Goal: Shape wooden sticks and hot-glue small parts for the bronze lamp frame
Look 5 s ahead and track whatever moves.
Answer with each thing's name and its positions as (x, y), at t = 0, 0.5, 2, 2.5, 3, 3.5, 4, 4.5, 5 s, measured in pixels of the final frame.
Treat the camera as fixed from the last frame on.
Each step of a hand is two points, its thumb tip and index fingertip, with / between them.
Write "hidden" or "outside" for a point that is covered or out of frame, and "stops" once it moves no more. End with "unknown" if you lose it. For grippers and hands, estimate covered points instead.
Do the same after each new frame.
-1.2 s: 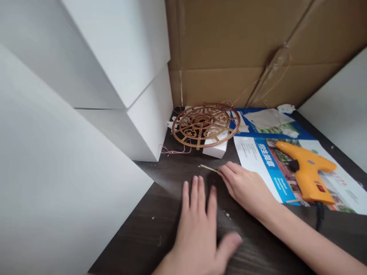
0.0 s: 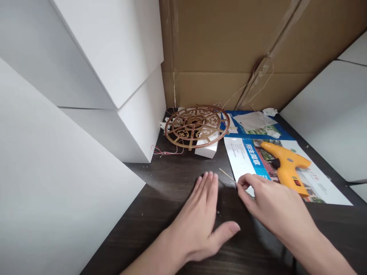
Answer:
thin wooden stick: (229, 176) (210, 192) (209, 207) (213, 201) (217, 196) (221, 178) (202, 186) (198, 203) (196, 217)
left hand: (233, 223)/(214, 177) (200, 164)/(206, 160) (201, 165)/(187, 176) (200, 164)/(188, 178) (200, 163)/(189, 178) (200, 161)/(190, 178) (197, 158)/(184, 171) stops
right hand: (239, 183)/(243, 186) (224, 193)/(224, 195) (228, 206)/(225, 208) unknown

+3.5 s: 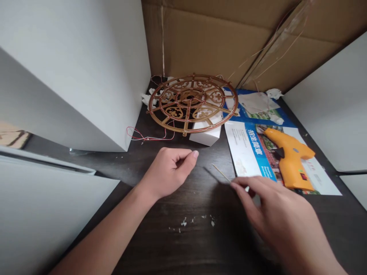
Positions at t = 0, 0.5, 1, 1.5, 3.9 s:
thin wooden stick: (222, 173) (197, 184) (192, 206) (190, 226) (207, 213)
left hand: (199, 153)/(184, 176) (196, 150)/(176, 167) (198, 150)/(176, 167) (199, 151)/(176, 168) (198, 149)/(182, 173)
right hand: (236, 191)/(231, 191) (217, 190)/(213, 192) (214, 202)/(210, 206) (211, 210)/(210, 216) (232, 229)/(224, 231)

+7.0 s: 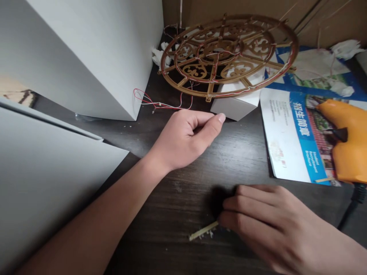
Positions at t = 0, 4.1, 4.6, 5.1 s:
thin wooden stick: (205, 230) hidden (231, 223) (232, 235)
left hand: (241, 120)/(204, 149) (233, 136)/(212, 160) stops

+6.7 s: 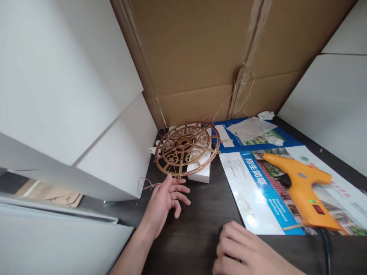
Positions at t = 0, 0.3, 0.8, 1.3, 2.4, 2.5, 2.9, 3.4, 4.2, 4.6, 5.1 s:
round bronze lamp frame with wires: (187, 147) (186, 147) (217, 166) (210, 165) stops
left hand: (171, 176)/(185, 185) (174, 168)/(178, 167) (197, 192)/(192, 187) (178, 184)/(186, 184) (199, 200)/(207, 209) (195, 194)/(207, 206) (197, 199)/(209, 212) (167, 176)/(197, 192) (177, 179)/(201, 197) (181, 183)/(202, 197) (184, 187)/(202, 197)
right hand: outside/(217, 273) (215, 273)/(210, 266) (219, 271)/(213, 270) (220, 272)/(213, 272) outside outside (238, 274)/outside outside outside outside outside

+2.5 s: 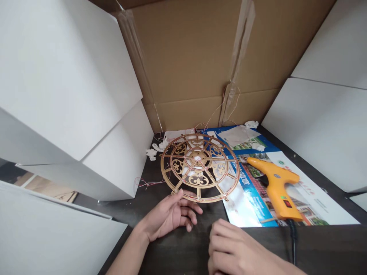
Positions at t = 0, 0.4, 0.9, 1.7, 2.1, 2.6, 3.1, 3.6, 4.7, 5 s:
left hand: (186, 190)/(197, 201) (188, 195)/(198, 207) (162, 175)/(188, 190) (171, 178)/(191, 194) (174, 181)/(192, 194) (177, 184)/(192, 195) (179, 185)/(193, 195) (180, 186)/(193, 196) (180, 185)/(190, 193) (183, 190)/(191, 197)
right hand: (212, 272)/outside (220, 259)/(214, 271) (213, 272)/outside outside outside outside outside outside (233, 201)/(231, 182) (228, 195)/(222, 181)

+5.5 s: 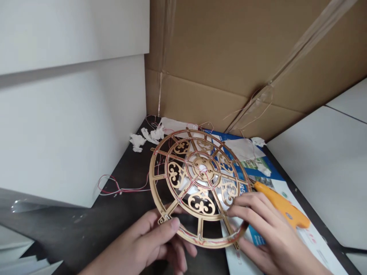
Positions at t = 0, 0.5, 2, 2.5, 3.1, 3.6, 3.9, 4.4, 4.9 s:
round bronze lamp frame with wires: (200, 181) (200, 180) (212, 193) stops
left hand: (181, 218)/(185, 236) (183, 222)/(191, 249) outside outside outside outside outside outside outside
right hand: (240, 225)/(230, 213) (238, 222)/(228, 213) outside outside outside unknown

